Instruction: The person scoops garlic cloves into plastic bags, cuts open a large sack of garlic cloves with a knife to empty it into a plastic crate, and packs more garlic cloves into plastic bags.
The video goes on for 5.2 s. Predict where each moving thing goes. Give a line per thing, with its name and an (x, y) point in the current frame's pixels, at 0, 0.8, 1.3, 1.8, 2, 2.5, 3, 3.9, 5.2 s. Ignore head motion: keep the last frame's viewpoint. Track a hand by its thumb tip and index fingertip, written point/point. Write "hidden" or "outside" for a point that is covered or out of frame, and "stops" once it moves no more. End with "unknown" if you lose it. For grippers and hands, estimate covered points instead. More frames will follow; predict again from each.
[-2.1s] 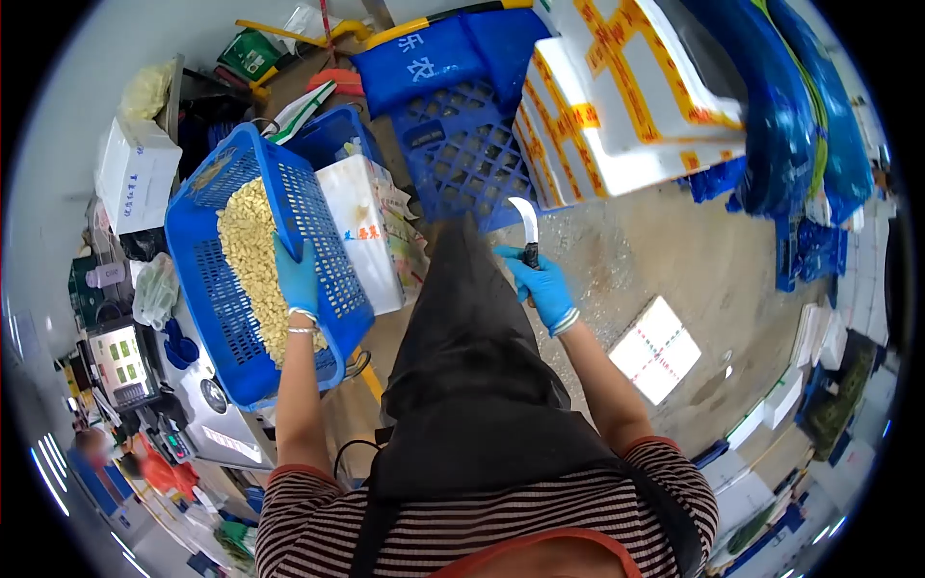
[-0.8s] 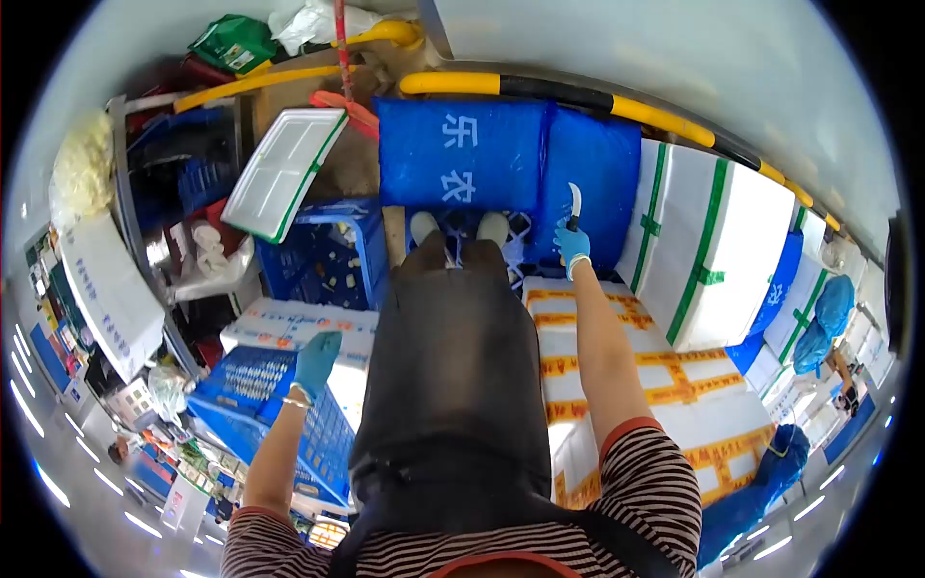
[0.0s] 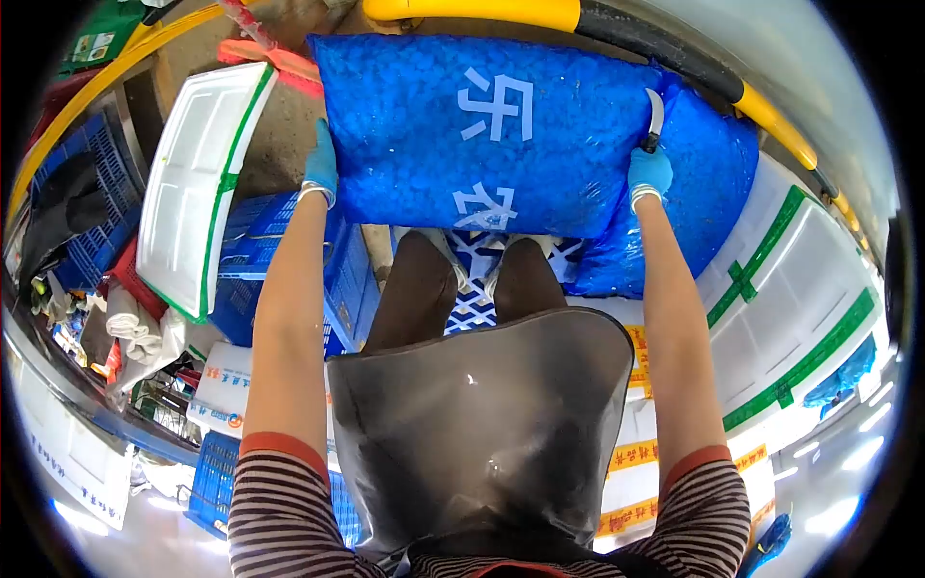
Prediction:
curved knife with wooden handle: (653, 130) (655, 129) (712, 451) hidden hidden hidden hidden hidden hidden
large blue plastic garlic sack: (484, 137) (476, 144) (459, 407) outside outside outside outside (364, 564) (280, 531)
left hand: (321, 125)/(337, 135) (319, 154)/(344, 148) (238, 390)/(235, 349) outside outside outside (380, 568)/(374, 562) (373, 542)/(364, 538) (259, 528)/(260, 518)
right hand: (638, 148)/(641, 148) (630, 143)/(628, 140) (732, 429)/(723, 393) unknown

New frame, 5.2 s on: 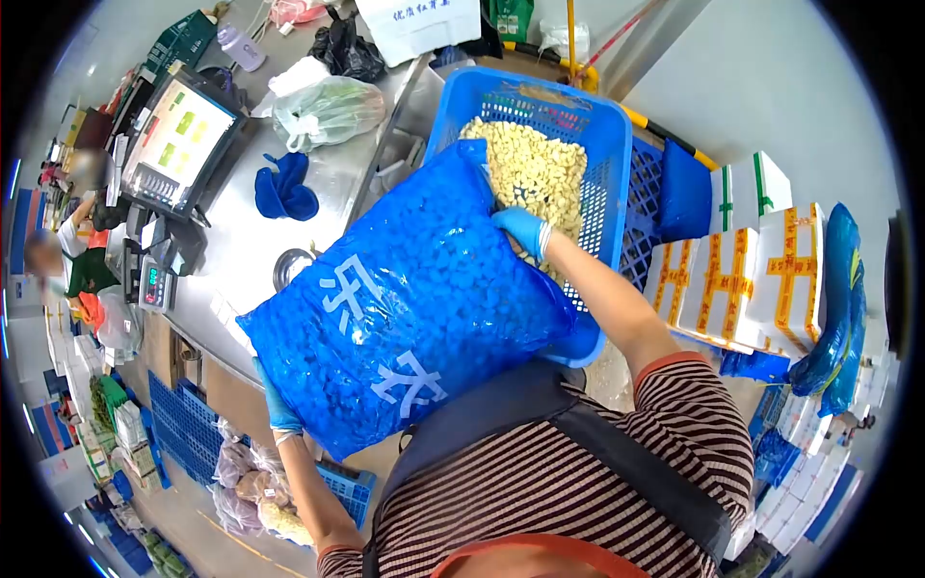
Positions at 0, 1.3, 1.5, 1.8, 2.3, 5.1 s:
curved knife with wooden handle: hidden hidden (576, 293) (549, 267) (652, 280) (710, 158)
large blue plastic garlic sack: (405, 303) (418, 298) (415, 304) (414, 305) (542, 297) (602, 158)
left hand: (259, 361)/(289, 344) (257, 367)/(282, 352) (254, 363)/(277, 348) (283, 326)/(287, 318) (445, 158)/(456, 129) outside
right hand: (495, 217)/(490, 219) (560, 288)/(558, 289) (592, 297)/(600, 296) (558, 271)/(563, 277) (639, 278)/(620, 252) (749, 98)/(728, 89)

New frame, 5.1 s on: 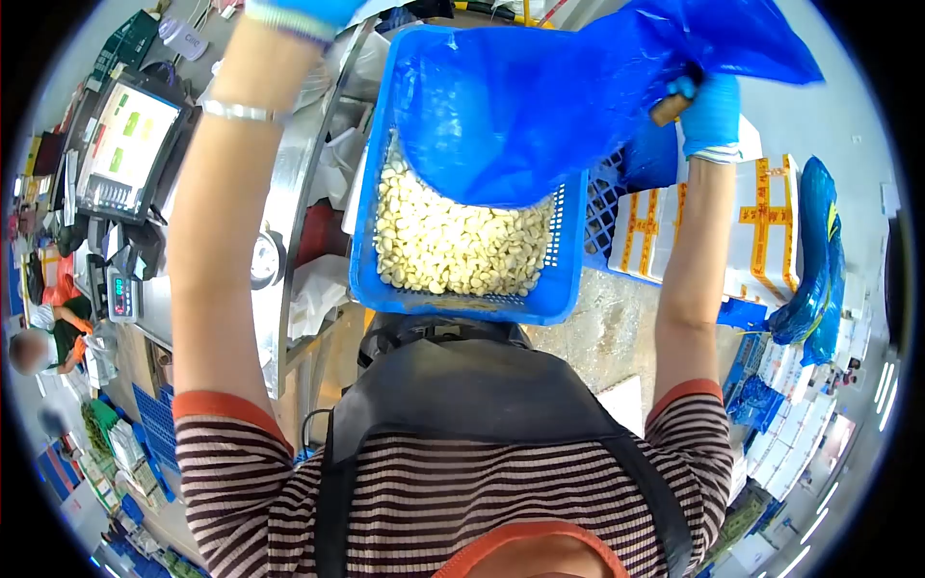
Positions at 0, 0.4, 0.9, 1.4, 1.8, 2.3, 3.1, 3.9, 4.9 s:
curved knife with wooden handle: (676, 101) (690, 100) hidden hidden hidden (391, 533) (434, 550) (399, 476) (227, 292)
large blue plastic garlic sack: (556, 101) (565, 128) (566, 101) (283, 355) outside outside outside outside hidden
left hand: outside (326, 176)/(336, 169) (343, 245)/(344, 235) (384, 447)/(386, 456) (412, 567)/(384, 576) outside (438, 575)/(434, 573) (395, 525)/(386, 511) (228, 312)/(216, 301)
right hand: (718, 42)/(694, 32) (701, 53)/(698, 57) (693, 96)/(684, 91) (397, 131)/(389, 128) (360, 512)/(361, 509) (380, 560)/(381, 553) (419, 559)/(421, 553) (388, 501)/(379, 489) (309, 281)/(309, 273)

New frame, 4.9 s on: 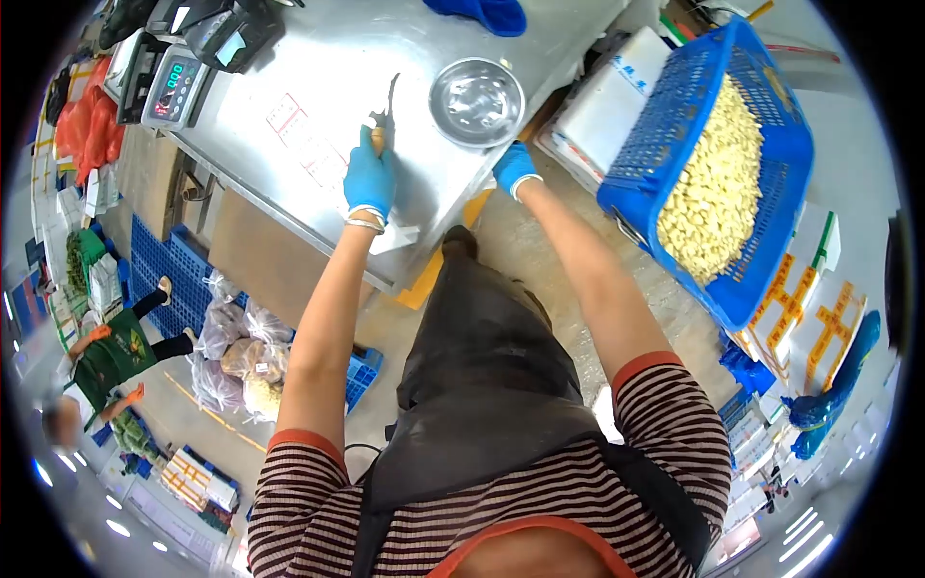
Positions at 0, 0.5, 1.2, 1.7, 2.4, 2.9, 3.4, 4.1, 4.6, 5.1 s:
clear plastic bag: hidden (567, 252) (648, 255) (622, 226) (339, 35) (790, 120) (739, 121) (770, 111) (791, 117) (794, 114)
small steel bowl: (477, 103) (477, 103) (477, 103) (477, 103) (506, 103) (783, 161) (692, 180) (744, 194) (711, 194) (778, 123)
left hand: (385, 152)/(365, 129) (456, 189)/(442, 177) (646, 278)/(642, 263) (548, 273)/(517, 207) (348, 125)/(368, 110) (779, 112)/(777, 109) (722, 98)/(719, 84) (761, 111)/(753, 111) (790, 110)/(782, 104) (797, 107)/(789, 101)
right hand: (491, 160)/(489, 151) (567, 259)/(567, 256) (681, 296)/(664, 301) (699, 200)/(693, 216) (547, 87)/(540, 73) (789, 167)/(797, 152) (728, 195)/(715, 181) (772, 212)/(779, 189) (764, 186)/(750, 177) (815, 159)/(829, 143)

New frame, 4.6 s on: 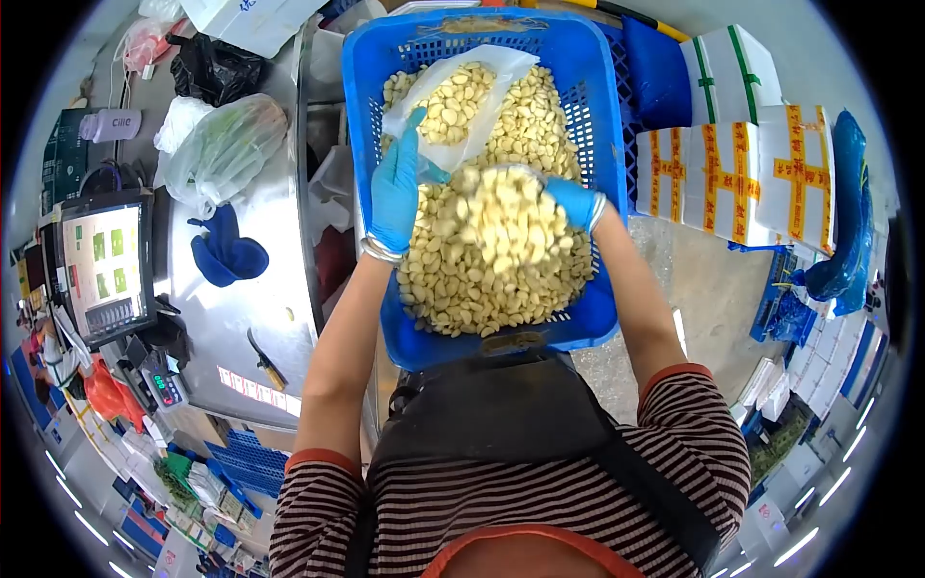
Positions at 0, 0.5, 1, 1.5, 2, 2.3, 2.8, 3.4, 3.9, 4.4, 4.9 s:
clear plastic bag: (460, 104) (449, 106) (455, 111) (329, 444) (306, 530) (313, 471) (313, 463) (309, 451) (311, 451) (321, 447) (321, 447)
small steel bowl: (509, 214) (499, 83) (535, 172) stops
handful of garlic cloves: hidden hidden hidden hidden hidden hidden hidden hidden (322, 456) (306, 488) (430, 236)
left hand: (413, 139)/(424, 118) (408, 130)/(420, 109) (399, 147)/(414, 129) (277, 525)/(273, 493) (308, 555)/(304, 544) (323, 492)/(321, 486) (339, 487)/(345, 483) (323, 477)/(325, 472) (320, 485)/(323, 478) (329, 499)/(334, 494) (329, 500)/(336, 496)
right hand: (522, 191)/(509, 187) (541, 107)/(532, 65) (486, 69)/(494, 55) (387, 380)/(345, 321) (286, 518)/(275, 506) (299, 465)/(289, 457) (330, 470)/(314, 458) (323, 457)/(321, 452) (320, 463)/(321, 457) (302, 491)/(304, 489) (424, 249)/(423, 206)

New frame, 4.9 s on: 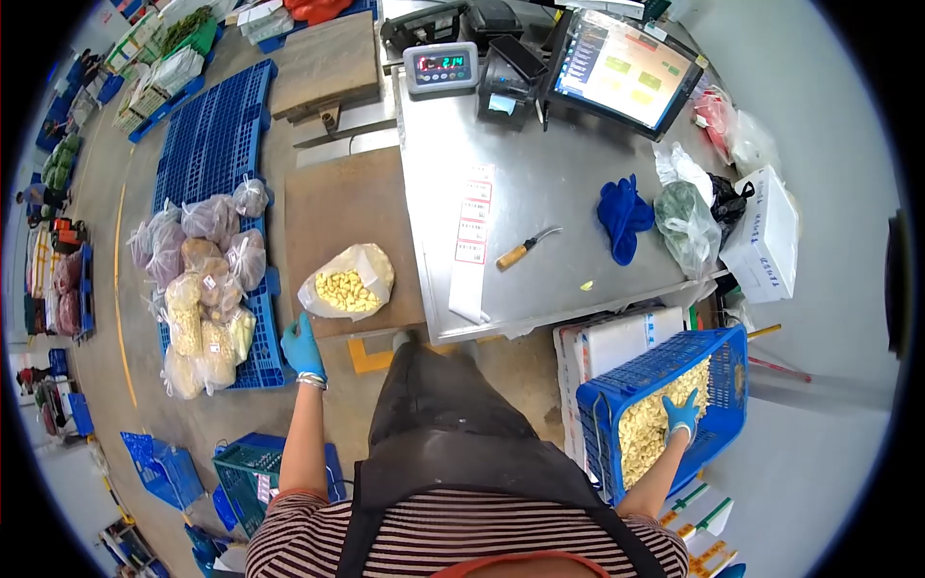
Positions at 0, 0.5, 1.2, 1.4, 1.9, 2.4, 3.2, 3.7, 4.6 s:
clear plastic bag: (348, 285) (348, 285) (319, 260) (330, 261) (345, 273) (354, 249) (351, 262) (362, 265) (362, 265)
left hand: (303, 316)/(299, 321) (313, 299)/(313, 304) (321, 264)/(319, 237) (327, 267)/(335, 261) (345, 293)/(340, 304) (331, 261)/(333, 244) (344, 276)/(344, 279) (417, 276)/(424, 279) (467, 284)/(465, 284)
right hand: (672, 399)/(696, 393) (367, 288)/(381, 253) (317, 268)/(320, 268) (335, 254)/(342, 251) (355, 245)/(357, 243) (343, 258)/(336, 254) (363, 239)/(365, 235) (457, 305)/(465, 277) (497, 256)/(497, 259)

